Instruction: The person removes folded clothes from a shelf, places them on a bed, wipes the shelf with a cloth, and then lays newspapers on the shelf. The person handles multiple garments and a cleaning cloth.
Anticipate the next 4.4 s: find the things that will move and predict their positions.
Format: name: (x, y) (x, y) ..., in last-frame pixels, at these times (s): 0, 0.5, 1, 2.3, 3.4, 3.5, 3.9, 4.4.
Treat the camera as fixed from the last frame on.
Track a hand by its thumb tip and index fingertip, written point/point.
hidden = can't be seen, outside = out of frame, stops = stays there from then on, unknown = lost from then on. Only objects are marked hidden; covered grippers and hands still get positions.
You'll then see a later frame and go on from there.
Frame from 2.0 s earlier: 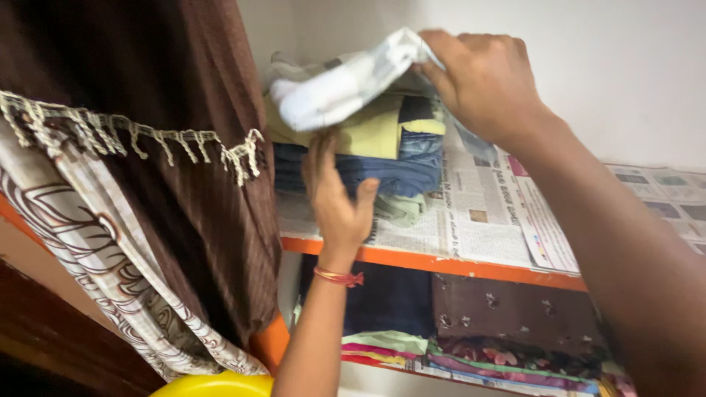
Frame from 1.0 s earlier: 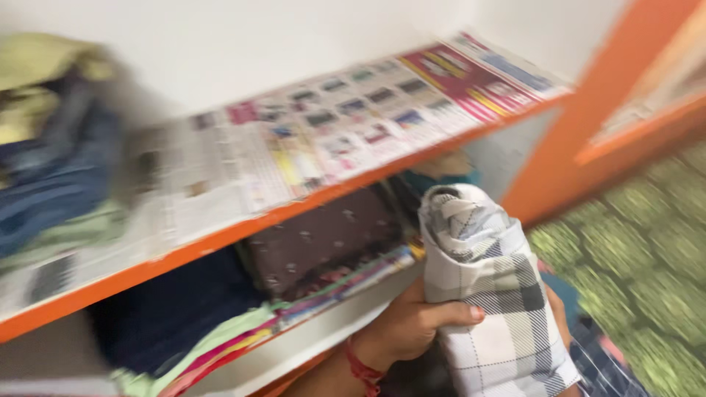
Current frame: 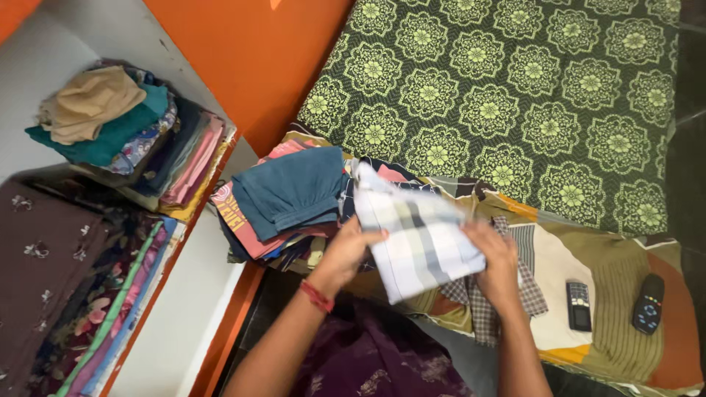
white plaid folded shirt: (417, 237) (393, 220) (384, 215) stops
left hand: (384, 236)/(385, 212) (344, 238)/(327, 207) (338, 248)/(331, 227) unknown
right hand: (471, 256)/(462, 230) (420, 258)/(409, 223) (359, 251)/(361, 220) unknown

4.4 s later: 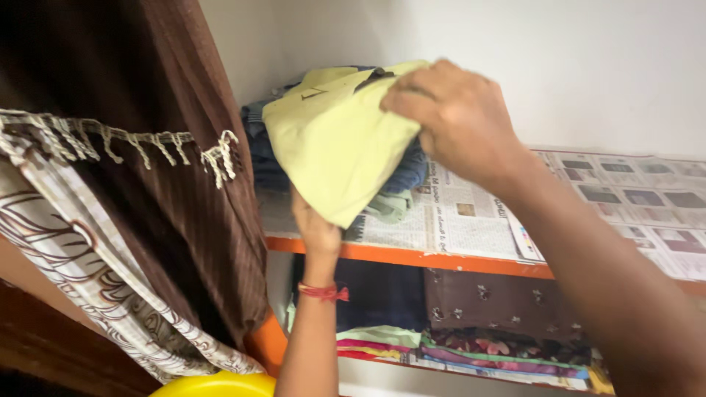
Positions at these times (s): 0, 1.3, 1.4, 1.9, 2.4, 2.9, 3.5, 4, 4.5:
pale yellow folded garment: (342, 138) outside outside outside outside outside outside outside hidden
left hand: (321, 187)/(318, 164) outside outside outside outside outside outside outside (532, 316)/(534, 289)
right hand: (425, 109)/(389, 103) outside outside outside outside outside outside outside (703, 365)/outside

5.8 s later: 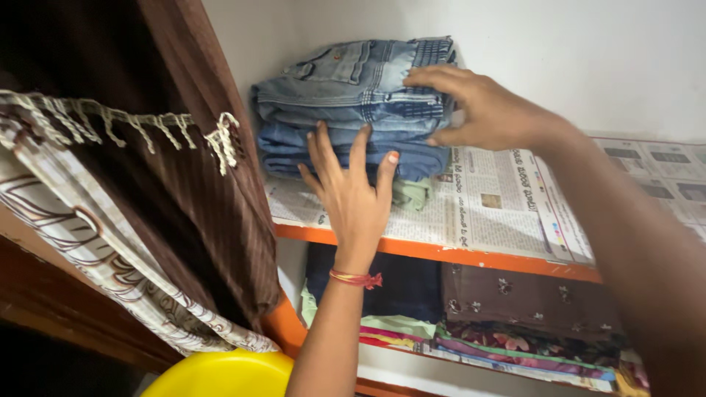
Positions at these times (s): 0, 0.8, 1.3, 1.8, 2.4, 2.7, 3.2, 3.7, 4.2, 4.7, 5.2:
light denim shorts with pocket: (353, 79) (352, 67) (378, 115) (390, 118) (560, 377) outside outside outside outside outside outside
left hand: (394, 156)/(365, 129) (392, 158)/(338, 130) (283, 198)/(266, 158) (287, 210)/(271, 176) outside/(464, 316) outside outside outside outside outside outside
right hand: (424, 145)/(406, 83) (420, 73)/(424, 38) (481, 181)/(472, 124) (478, 141)/(483, 111) outside/(673, 361) outside outside outside outside outside outside

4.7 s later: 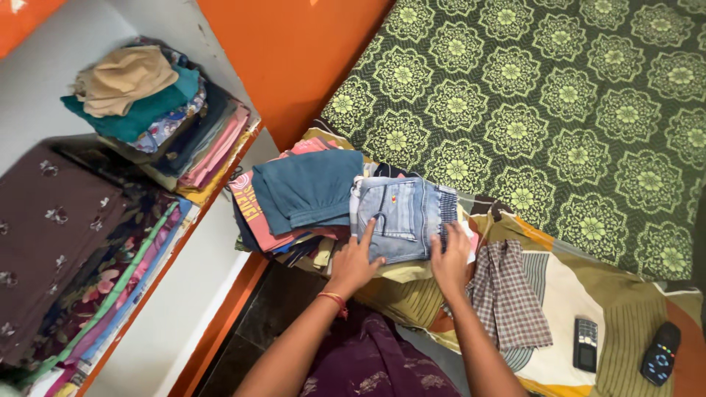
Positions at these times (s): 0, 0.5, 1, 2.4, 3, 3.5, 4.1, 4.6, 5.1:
light denim shorts with pocket: (404, 218) (434, 204) stops
blue denim elastic-waist shorts: outside outside outside outside outside hidden hidden outside (197, 378)
left hand: (383, 262)/(371, 219) (308, 245)/(294, 216) outside unknown
right hand: (431, 239)/(444, 226) (331, 234)/(332, 212) outside unknown

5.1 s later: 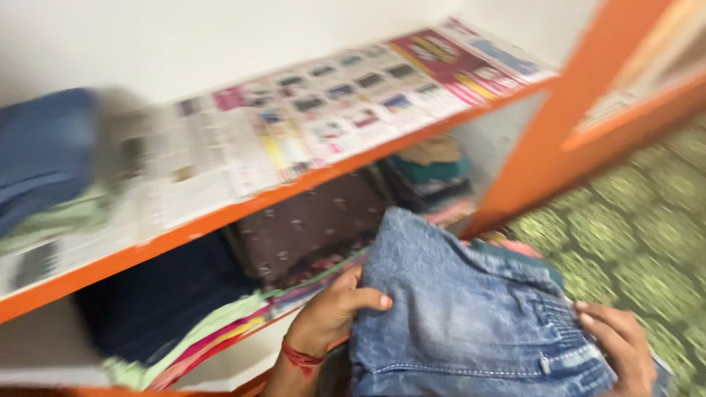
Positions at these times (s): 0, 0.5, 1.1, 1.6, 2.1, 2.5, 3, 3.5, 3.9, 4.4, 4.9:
blue denim elastic-waist shorts: (469, 314) (581, 352) (601, 337) (612, 325) stops
left hand: (385, 300)/(405, 269) (536, 344)/(552, 314) (536, 340)/(518, 309) outside outside outside outside outside (613, 374)/(622, 389) (447, 272)/(452, 257) (224, 280)/(222, 259)
right hand: (568, 341)/(586, 313) outside/(571, 394) (594, 395)/(615, 385) outside outside outside outside outside outside (464, 284)/(459, 262) (255, 294)/(234, 271)

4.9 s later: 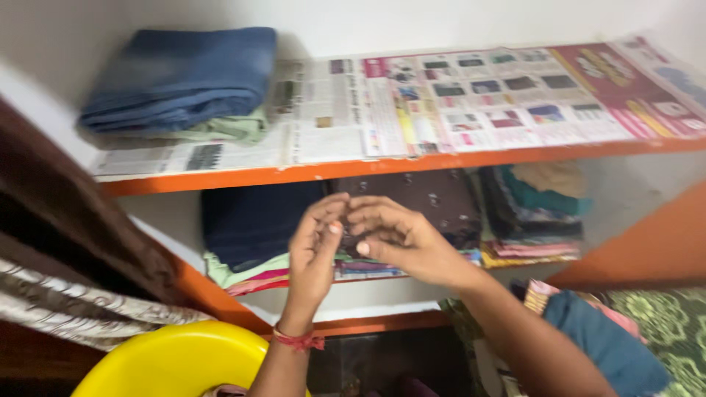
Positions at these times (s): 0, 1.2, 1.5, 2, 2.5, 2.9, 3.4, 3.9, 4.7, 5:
blue faded folded jeans: (182, 77) (151, 67) (147, 65) (196, 7) (477, 246) outside outside outside outside outside
left hand: (337, 223)/(340, 204) (217, 112)/(148, 93) (219, 116)/(148, 97) (201, 121)/(101, 116) (390, 250)/(391, 219) (605, 373)/(622, 344) outside outside outside outside
right hand: (361, 246)/(349, 219) (200, 21)/(227, 38) (193, 34)/(216, 30) outside (571, 309)/(598, 247) outside outside outside outside outside

